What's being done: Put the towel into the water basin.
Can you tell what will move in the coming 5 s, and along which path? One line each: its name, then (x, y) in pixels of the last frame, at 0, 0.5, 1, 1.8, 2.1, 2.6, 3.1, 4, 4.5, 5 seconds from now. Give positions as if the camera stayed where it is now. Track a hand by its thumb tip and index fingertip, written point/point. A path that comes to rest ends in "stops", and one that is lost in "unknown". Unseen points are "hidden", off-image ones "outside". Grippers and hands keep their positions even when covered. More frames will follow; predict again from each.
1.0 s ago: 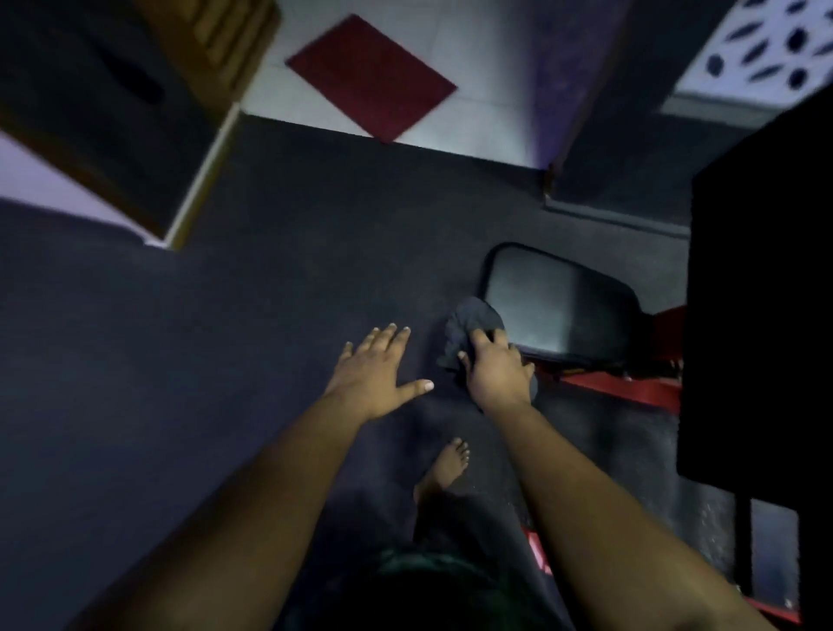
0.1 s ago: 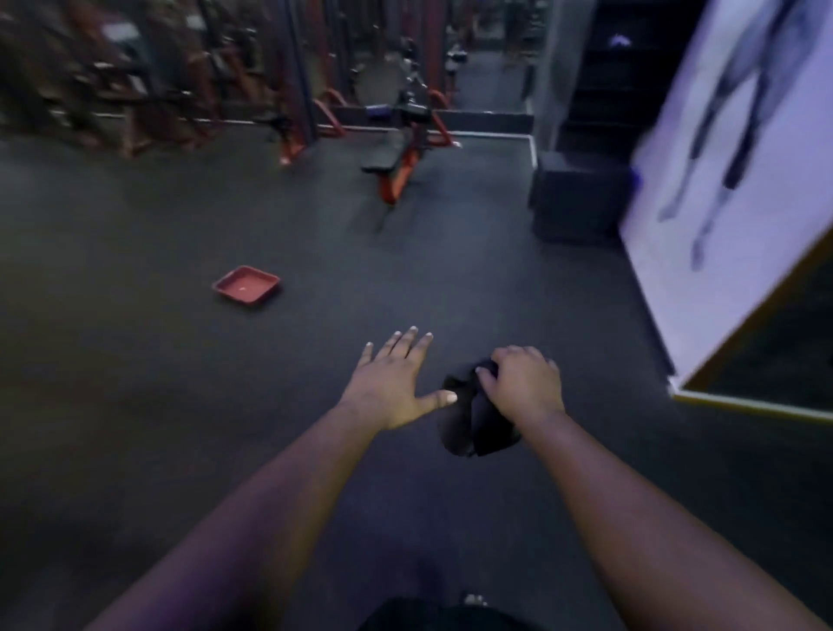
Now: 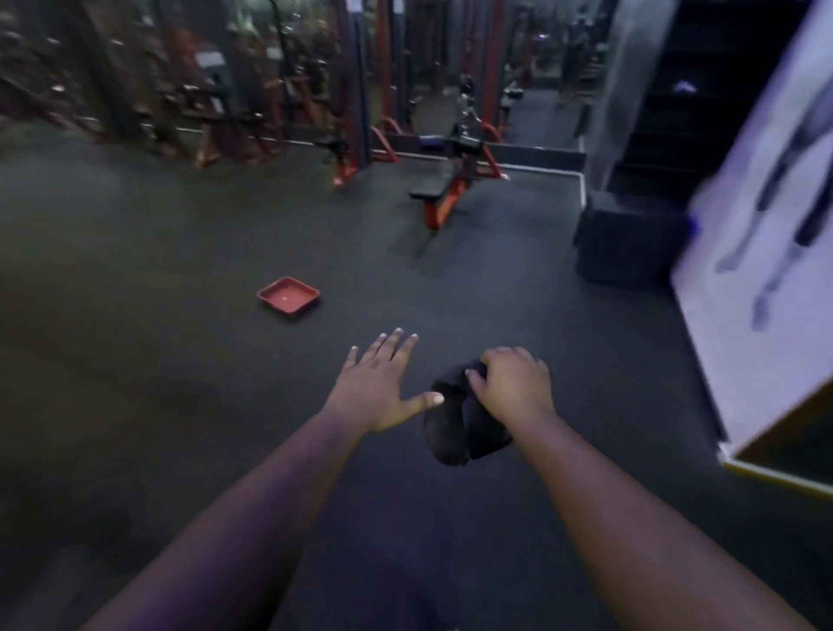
dark gray towel: (462, 416) (355, 276) (282, 222) (242, 166) (239, 163) (233, 137) (250, 138) (246, 136) (239, 120) (232, 144)
left hand: (441, 394)/(413, 330) (348, 255)/(312, 201) (255, 204)/(226, 169) (215, 144)/(194, 129) (214, 147)/(194, 129) (232, 143)/(225, 140) (240, 129)/(239, 129) (233, 136)/(232, 135) (240, 121)/(241, 119) (222, 126)/(219, 130)
right hand: (471, 371)/(486, 374) (351, 219)/(365, 224) (275, 178)/(289, 184) (236, 134)/(247, 141) (233, 132)/(241, 138) (237, 114)/(243, 122) (248, 120)/(254, 131) (233, 118)/(238, 119) (249, 88)/(246, 101) (241, 130)/(247, 135)

